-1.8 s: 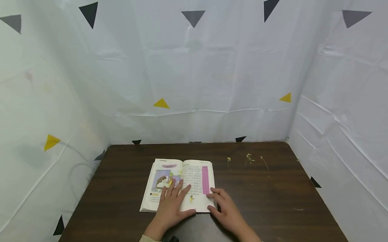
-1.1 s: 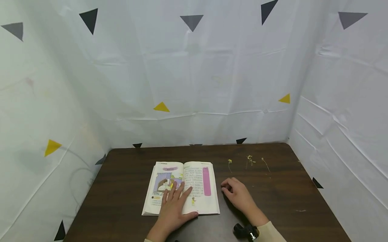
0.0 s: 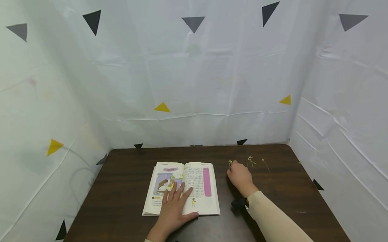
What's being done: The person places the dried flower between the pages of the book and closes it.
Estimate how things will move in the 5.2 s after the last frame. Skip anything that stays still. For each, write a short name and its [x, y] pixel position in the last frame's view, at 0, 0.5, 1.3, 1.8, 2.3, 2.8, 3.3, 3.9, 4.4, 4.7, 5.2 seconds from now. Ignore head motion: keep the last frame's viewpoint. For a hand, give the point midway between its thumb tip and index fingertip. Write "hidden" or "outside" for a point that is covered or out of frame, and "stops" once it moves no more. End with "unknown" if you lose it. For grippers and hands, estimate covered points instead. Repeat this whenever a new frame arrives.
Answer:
dried flower with round yellow head: [230, 163] [228, 164] [229, 162] [228, 165] [219, 171] [211, 172] [199, 175] [193, 179] [187, 183] stops
right hand: [230, 169] [231, 171] [231, 169] [229, 172] [221, 178] [212, 179] [199, 182] [193, 186] [191, 188] [191, 189] [192, 192]

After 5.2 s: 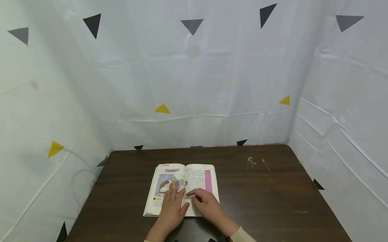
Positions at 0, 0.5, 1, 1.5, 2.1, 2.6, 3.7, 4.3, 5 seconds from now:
left hand: [189, 193] [189, 192] [191, 192] [191, 192] [194, 197] [194, 196] [171, 193] [181, 196] [195, 195]
right hand: [192, 193] [211, 200] stops

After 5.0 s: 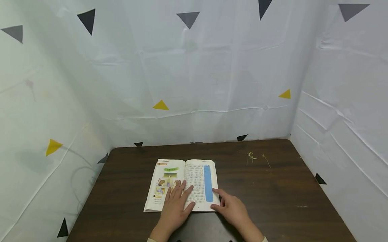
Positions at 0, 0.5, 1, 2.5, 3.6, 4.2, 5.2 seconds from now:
thin dried flower stem: [267, 160] [267, 160] [267, 160] [271, 156] [270, 157] [273, 158] [236, 166]
right hand: [212, 194] [216, 198] [256, 183] [272, 163] [270, 162] [270, 163] [236, 174]

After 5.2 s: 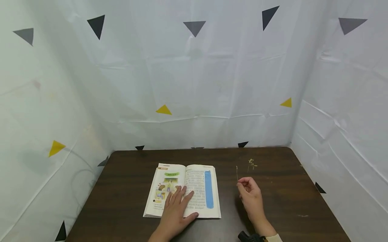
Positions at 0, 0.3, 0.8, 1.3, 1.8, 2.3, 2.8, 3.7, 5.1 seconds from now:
thin dried flower stem: [237, 172] [219, 175] [197, 179] [192, 181] [186, 187] [185, 187] [185, 187] [185, 187] hidden
left hand: [197, 199] [197, 199] [197, 199] [191, 194] [192, 197] [192, 196] [192, 197] [195, 199] [195, 199]
right hand: [237, 180] [221, 183] [201, 185] [195, 188] [192, 193] [192, 194] [205, 200] [212, 197] [204, 204]

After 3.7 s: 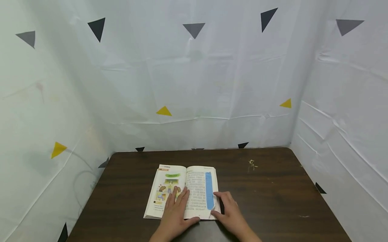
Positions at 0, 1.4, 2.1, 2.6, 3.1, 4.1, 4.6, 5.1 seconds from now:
left hand: [196, 199] [196, 200] [193, 199] [180, 198] [165, 192] [199, 197] [199, 201] [199, 201]
right hand: [213, 198] [205, 205] [205, 202] [205, 201] [206, 200] [205, 207] [204, 214] [217, 209]

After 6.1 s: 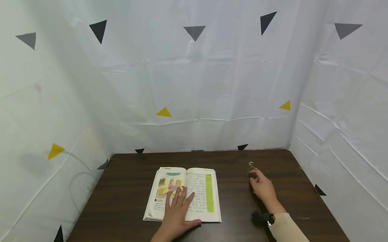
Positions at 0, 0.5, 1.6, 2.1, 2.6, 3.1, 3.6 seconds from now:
branched dried flower sprig: [252, 165] [252, 167] [246, 168] [250, 167] [250, 166] [244, 165] [220, 168]
right hand: [249, 172] [248, 174] [248, 177] [251, 175] [252, 174] [245, 175] [222, 179]

